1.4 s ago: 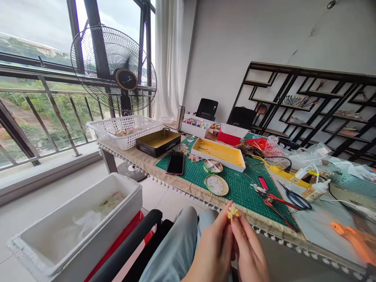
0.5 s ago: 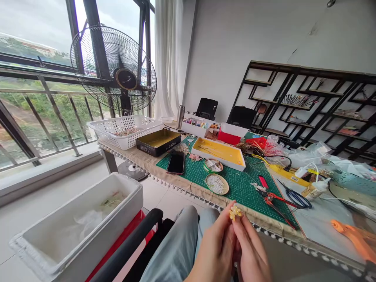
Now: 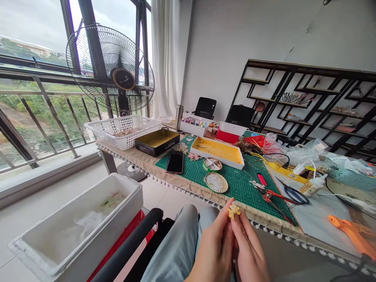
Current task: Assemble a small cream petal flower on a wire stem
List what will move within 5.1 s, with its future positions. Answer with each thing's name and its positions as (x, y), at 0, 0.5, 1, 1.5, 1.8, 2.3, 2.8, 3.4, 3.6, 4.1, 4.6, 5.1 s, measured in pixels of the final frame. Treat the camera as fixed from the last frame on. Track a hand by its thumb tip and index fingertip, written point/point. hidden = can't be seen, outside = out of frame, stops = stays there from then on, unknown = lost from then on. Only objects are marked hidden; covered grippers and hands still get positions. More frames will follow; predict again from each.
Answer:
cream petal flower on wire stem: (234, 211) (231, 209) (232, 215) (238, 220) (243, 219) (248, 223) (251, 229) (249, 222) (243, 212) (237, 202) (237, 204) (220, 192)
left hand: (238, 222)/(235, 204) (233, 219)/(242, 221) (229, 227)/(232, 240) (235, 230)/(236, 238) (243, 228)/(245, 234) (248, 232)/(250, 239) (250, 238)/(251, 245) (248, 232)/(252, 242) (241, 225)/(247, 234) (233, 213)/(238, 223) (241, 211)/(233, 221) (218, 192)/(218, 205)
right hand: (234, 212)/(229, 208) (238, 214)/(237, 206) (236, 216)/(234, 221) (241, 220)/(238, 225) (244, 220)/(245, 229) (248, 221)/(252, 233) (252, 228)/(261, 239) (258, 220)/(249, 216) (255, 220)/(245, 203) (249, 205)/(243, 193) (241, 202)/(242, 212) (224, 194)/(224, 197)

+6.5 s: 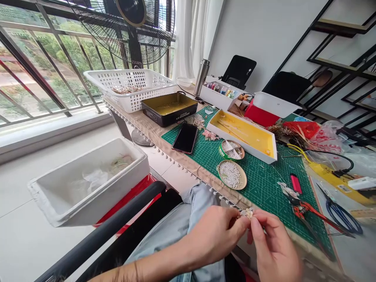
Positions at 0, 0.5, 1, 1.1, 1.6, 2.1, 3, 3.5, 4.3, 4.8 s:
cream petal flower on wire stem: (248, 214) (248, 218) (245, 222) (244, 222) (249, 225) (249, 225) (249, 225) (250, 226) (251, 232) (248, 226)
left hand: (248, 219)/(244, 240) (241, 216)/(234, 235) (240, 224)/(233, 237) (244, 228)/(235, 239) (240, 218)/(244, 245) (247, 222)/(249, 249) (243, 216)/(245, 246) (242, 244)/(238, 250) (240, 231)/(248, 247) (241, 241)/(239, 255)
right hand: (255, 222)/(252, 218) (252, 223)/(251, 217) (249, 216)/(246, 213) (247, 214)/(244, 214) (250, 216)/(244, 215) (253, 224)/(244, 221) (253, 229)/(244, 215) (252, 231)/(248, 214) (256, 239)/(250, 223) (253, 231)/(246, 213)

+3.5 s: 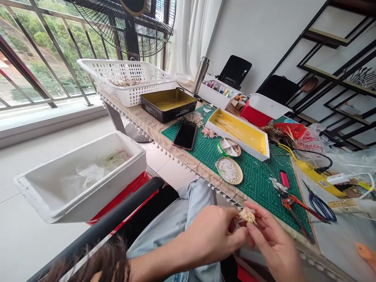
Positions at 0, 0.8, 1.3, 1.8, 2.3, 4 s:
cream petal flower on wire stem: (248, 215) (250, 220) (247, 216) (240, 214) (244, 194) (241, 194)
left hand: (242, 232)/(239, 237) (241, 219)/(247, 233) (241, 229)/(240, 241) (244, 226)/(245, 219) (245, 187)/(245, 207) (243, 185)/(250, 209)
right hand: (250, 220)/(246, 205) (254, 226)/(249, 213) (251, 219)/(244, 205) (253, 208)/(242, 210) (312, 193)/(310, 193) unknown

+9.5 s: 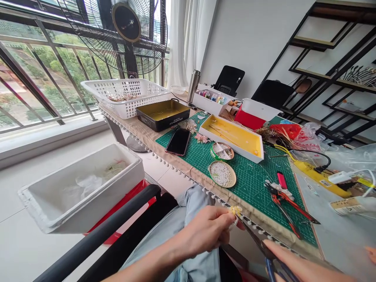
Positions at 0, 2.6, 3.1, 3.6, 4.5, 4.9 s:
cream petal flower on wire stem: (236, 211) (230, 203) (228, 190) (225, 179) (208, 169) (202, 166)
left hand: (237, 212)/(229, 228) (226, 196)/(236, 217) (230, 185)/(231, 209) (223, 176)/(224, 198) (213, 177)/(206, 188) (205, 166)/(203, 179)

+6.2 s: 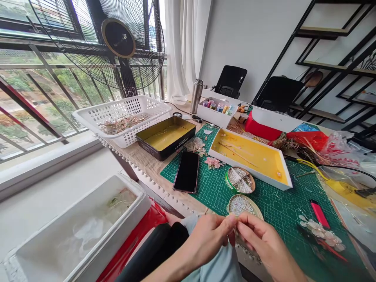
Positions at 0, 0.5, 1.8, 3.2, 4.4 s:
cream petal flower on wire stem: (236, 225) (241, 229) (248, 239) (244, 236) (249, 232)
left hand: (234, 212)/(234, 247) (243, 231)/(245, 258) (243, 241)/(253, 273) (240, 260)/(247, 261) (249, 235)/(255, 258)
right hand: (235, 220)/(237, 238) (250, 223)/(244, 223) (240, 224)/(242, 236) (249, 235)/(241, 227) (253, 220)/(251, 211)

